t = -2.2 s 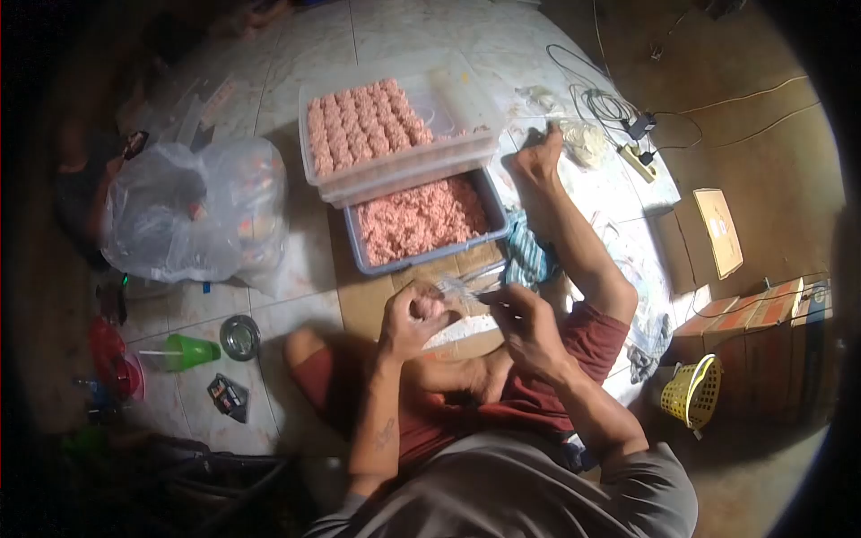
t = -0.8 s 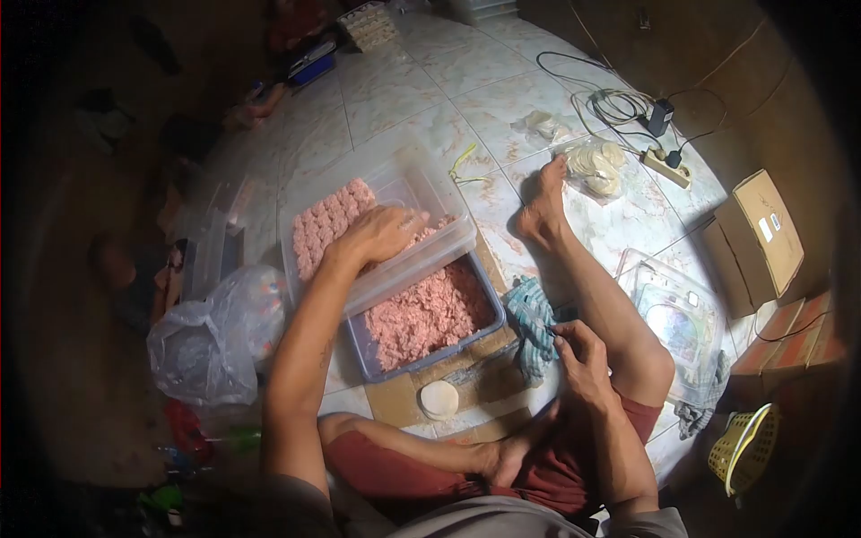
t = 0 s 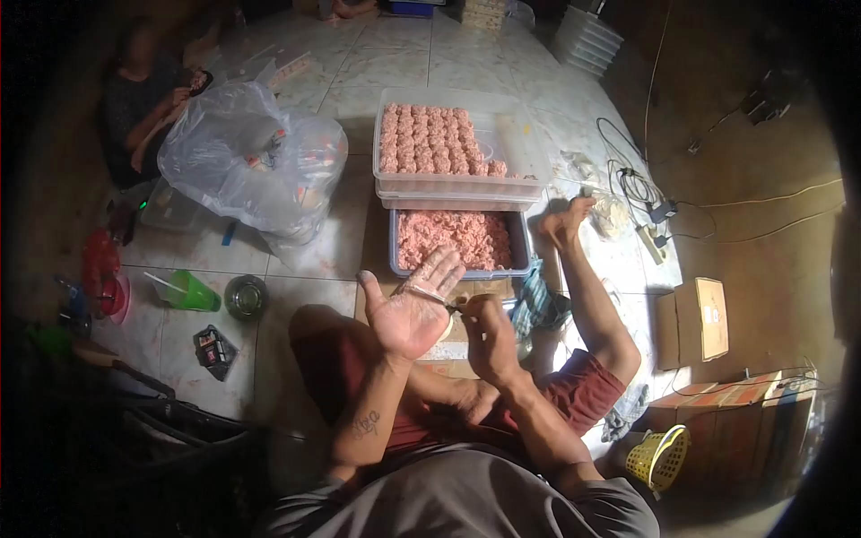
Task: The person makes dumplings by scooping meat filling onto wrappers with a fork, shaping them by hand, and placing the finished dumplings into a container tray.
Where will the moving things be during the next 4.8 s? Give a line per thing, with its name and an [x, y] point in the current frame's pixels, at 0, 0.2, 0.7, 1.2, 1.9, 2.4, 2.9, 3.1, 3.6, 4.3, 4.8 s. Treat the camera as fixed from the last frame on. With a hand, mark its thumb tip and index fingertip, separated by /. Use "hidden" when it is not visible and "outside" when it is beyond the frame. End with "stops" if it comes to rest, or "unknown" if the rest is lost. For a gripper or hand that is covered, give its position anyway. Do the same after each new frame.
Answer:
metal fork: [430, 296] [437, 298] [505, 254] [495, 318] [514, 253] [489, 307] [482, 235] [478, 239] [467, 246] [493, 268] [444, 320]
meat dumpling: hidden hidden hidden hidden hidden hidden hidden hidden [437, 313] [441, 306] [410, 307]
left hand: [354, 272]/[443, 247] [364, 285]/[448, 263] [383, 286]/[461, 278] [461, 354]/[455, 259] [432, 313]/[447, 284] [474, 358]/[460, 271] [442, 331]/[449, 308] [439, 323]/[438, 321] [444, 330]/[433, 328] [437, 293]/[448, 286] [367, 276]/[424, 268]
right hand: [471, 318]/[468, 310] [471, 317]/[467, 308] [517, 274]/[516, 262] [513, 338]/[515, 335] [531, 272]/[530, 269] [509, 325]/[511, 325] [502, 235]/[501, 228] [465, 241]/[466, 242] [484, 245]/[482, 243] [503, 279]/[500, 270] [473, 335]/[461, 327]

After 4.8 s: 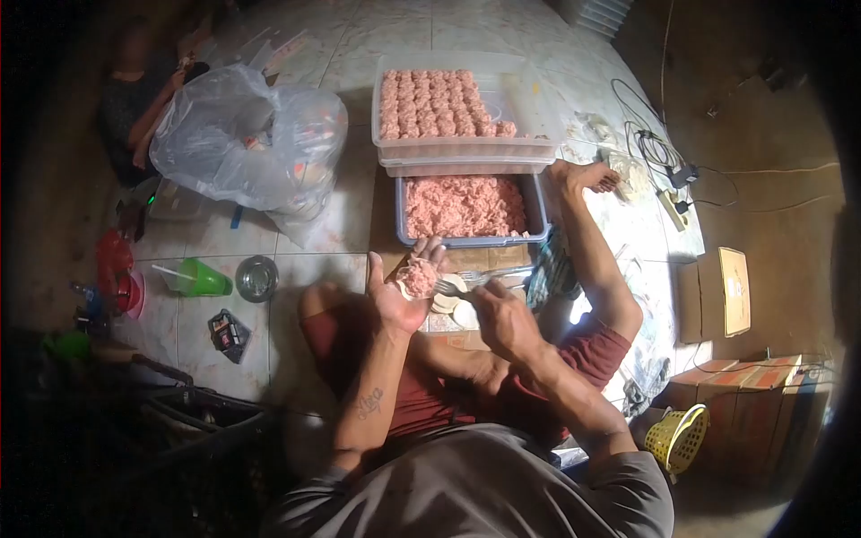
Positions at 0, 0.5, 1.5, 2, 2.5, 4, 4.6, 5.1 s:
metal fork: [453, 291] [453, 304] [469, 288] [467, 290] [463, 309] [466, 281] [472, 294] [463, 286]
meat dumpling: [417, 278] [421, 288] [458, 314] [435, 268] [430, 270] [445, 273] [455, 284] [447, 270]
left hand: [371, 248]/[431, 237] [377, 264]/[441, 261] [420, 268]/[454, 260] [463, 283]/[445, 262] [474, 290]/[447, 272] [476, 282]/[455, 266] [488, 296]/[470, 282] [488, 289]/[458, 263]
right hand: [484, 306]/[472, 298] [482, 313]/[463, 299] [466, 311]/[460, 303] [479, 301]/[471, 300] [476, 313]/[466, 314] [482, 314]/[474, 300] [478, 320]/[471, 311] [482, 315]/[473, 303]

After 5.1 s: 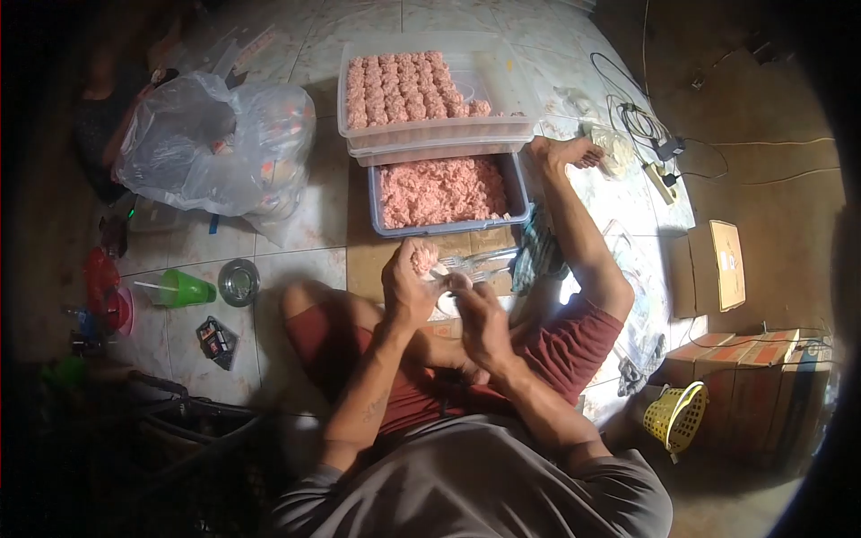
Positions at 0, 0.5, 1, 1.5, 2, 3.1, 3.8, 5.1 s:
metal fork: [444, 274] [445, 279] [454, 276] [449, 286] [460, 274] [480, 236] [487, 197] hidden
meat dumpling: [424, 261] [423, 269] [421, 284] [429, 280] [425, 268] [409, 282] hidden [499, 108]
left hand: [468, 278]/[435, 253] [446, 277]/[425, 266] [447, 290]/[427, 280] [449, 291]/[435, 281] [447, 279]/[433, 263] [441, 300]/[425, 277] [422, 266]/[417, 267] [460, 304]/[461, 300]
right hand: [464, 305]/[454, 293] [472, 295]/[464, 284] [477, 295]/[473, 289] [479, 298]/[471, 293] [486, 290]/[484, 290] [505, 251]/[501, 244] [499, 76]/[497, 75] [488, 182]/[492, 175]

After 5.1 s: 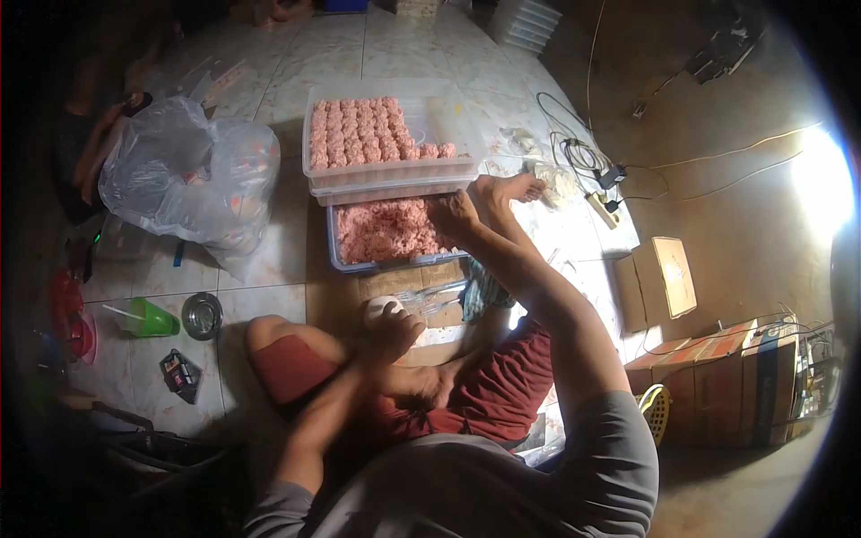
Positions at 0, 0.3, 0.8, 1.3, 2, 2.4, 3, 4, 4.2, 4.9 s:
metal fork: hidden hidden [439, 221] [446, 239] [438, 226] [395, 281] [401, 267] [397, 270] [416, 256] [380, 287]
meat dumpling: hidden hidden [382, 303] [386, 303] [386, 257] [373, 265] [365, 282] [373, 279] [356, 281] [354, 303]
left hand: [415, 334]/[415, 331] [423, 330]/[419, 326] [393, 319]/[384, 319] [387, 303]/[389, 303] [343, 239]/[389, 233] [331, 244]/[385, 232] [327, 252]/[378, 250] [337, 247]/[391, 251] [315, 253]/[367, 252] [314, 270]/[362, 274]
right hand: [437, 219]/[440, 212] [461, 218]/[461, 213] [447, 217]/[449, 217] [451, 239]/[451, 235] [448, 238]/[451, 239] [414, 293]/[406, 285] [437, 282]/[432, 272] [433, 282]/[420, 275] [450, 270]/[442, 261] [398, 312]/[401, 308]

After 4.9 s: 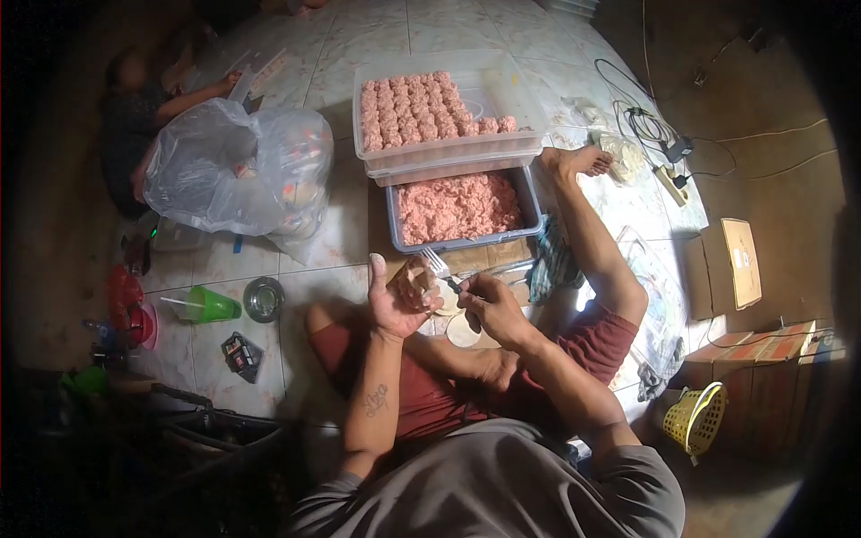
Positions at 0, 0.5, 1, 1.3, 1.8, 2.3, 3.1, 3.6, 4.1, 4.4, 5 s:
metal fork: [441, 270] [498, 231] [510, 298] [461, 294] [482, 294] [478, 268] [504, 264] [500, 279] [503, 274] [478, 281] [479, 283]
meat dumpling: [414, 288] [426, 298] [433, 287] [445, 292] [454, 302] [466, 300] [459, 273] [443, 272] [446, 281] [453, 278] [447, 269]
left hand: [373, 255]/[422, 259] [389, 274]/[428, 276] [391, 266]/[440, 260] [409, 258]/[461, 261] [432, 260]/[484, 284] [433, 256]/[466, 254] [482, 285]/[464, 269] [480, 287]/[454, 260] [471, 295]/[449, 270] [493, 296]/[471, 272] [487, 285]/[455, 261]
right hand: [460, 296]/[464, 292] [514, 255]/[512, 246] [529, 323]/[523, 305] [494, 317]/[482, 302] [516, 304]/[496, 290] [477, 296]/[473, 292] [523, 280]/[518, 275] [516, 299]/[511, 290] [511, 298]/[504, 293] [486, 312]/[479, 297] [496, 308]/[490, 292]

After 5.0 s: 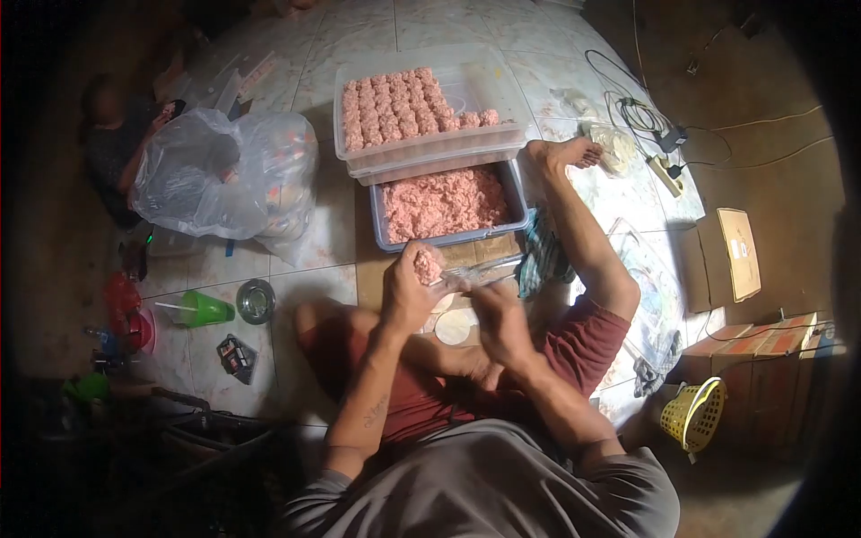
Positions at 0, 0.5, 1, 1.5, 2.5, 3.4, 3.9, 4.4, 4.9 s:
metal fork: [460, 280] [443, 288] [474, 251] [441, 290] [467, 275] [483, 216] hidden hidden hidden
meat dumpling: [428, 266] [410, 282] [389, 299] [427, 284] [407, 290] [416, 267] [482, 110] [508, 120] [483, 111]
left hand: [467, 283]/[434, 258] [425, 291]/[419, 271] [414, 321]/[406, 297] [452, 293]/[443, 282] [443, 299]/[433, 277] [440, 275]/[428, 264] [379, 239]/[382, 234] [363, 234]/[365, 232] [396, 248]/[396, 249]
right hand: [478, 305]/[471, 289] [487, 308]/[474, 296] [478, 267]/[478, 264] [483, 309]/[470, 298] [493, 294]/[488, 289] [486, 226]/[484, 209] [498, 102]/[490, 83] [513, 109]/[499, 111] [503, 147]/[513, 145]

